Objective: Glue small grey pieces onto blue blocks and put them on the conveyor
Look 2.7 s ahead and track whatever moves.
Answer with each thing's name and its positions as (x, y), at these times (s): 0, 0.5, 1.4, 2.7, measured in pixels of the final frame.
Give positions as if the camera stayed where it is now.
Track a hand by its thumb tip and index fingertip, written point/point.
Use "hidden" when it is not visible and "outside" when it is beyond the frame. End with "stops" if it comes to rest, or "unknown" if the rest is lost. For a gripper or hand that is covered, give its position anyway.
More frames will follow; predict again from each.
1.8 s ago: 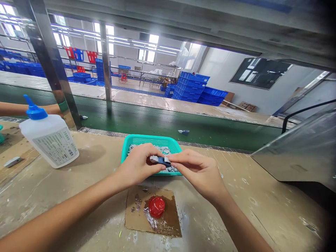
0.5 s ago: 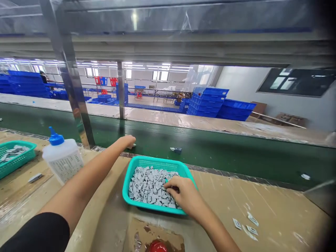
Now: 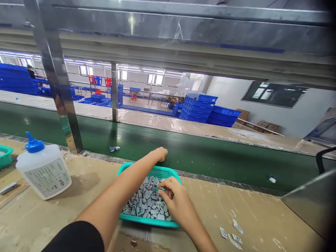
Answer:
blue block with grey end: (156, 184) (150, 195) (138, 204) hidden
small grey piece: (158, 189) (159, 218) outside outside
left hand: (172, 159)/(170, 158) (167, 199)/(169, 199) (132, 209)/(140, 176) unknown
right hand: (161, 190)/(157, 191) (162, 193)/(164, 189) outside outside

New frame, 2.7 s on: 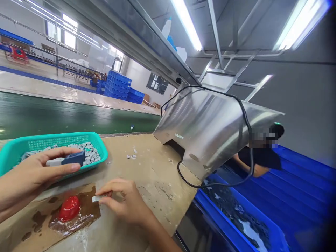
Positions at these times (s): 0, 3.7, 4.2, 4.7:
blue block with grey end: (132, 127) (132, 127) (123, 130) (98, 137)
right hand: (103, 198)/(96, 200) (125, 145)/(121, 143) (123, 150)/(120, 145) (110, 155)/(106, 146)

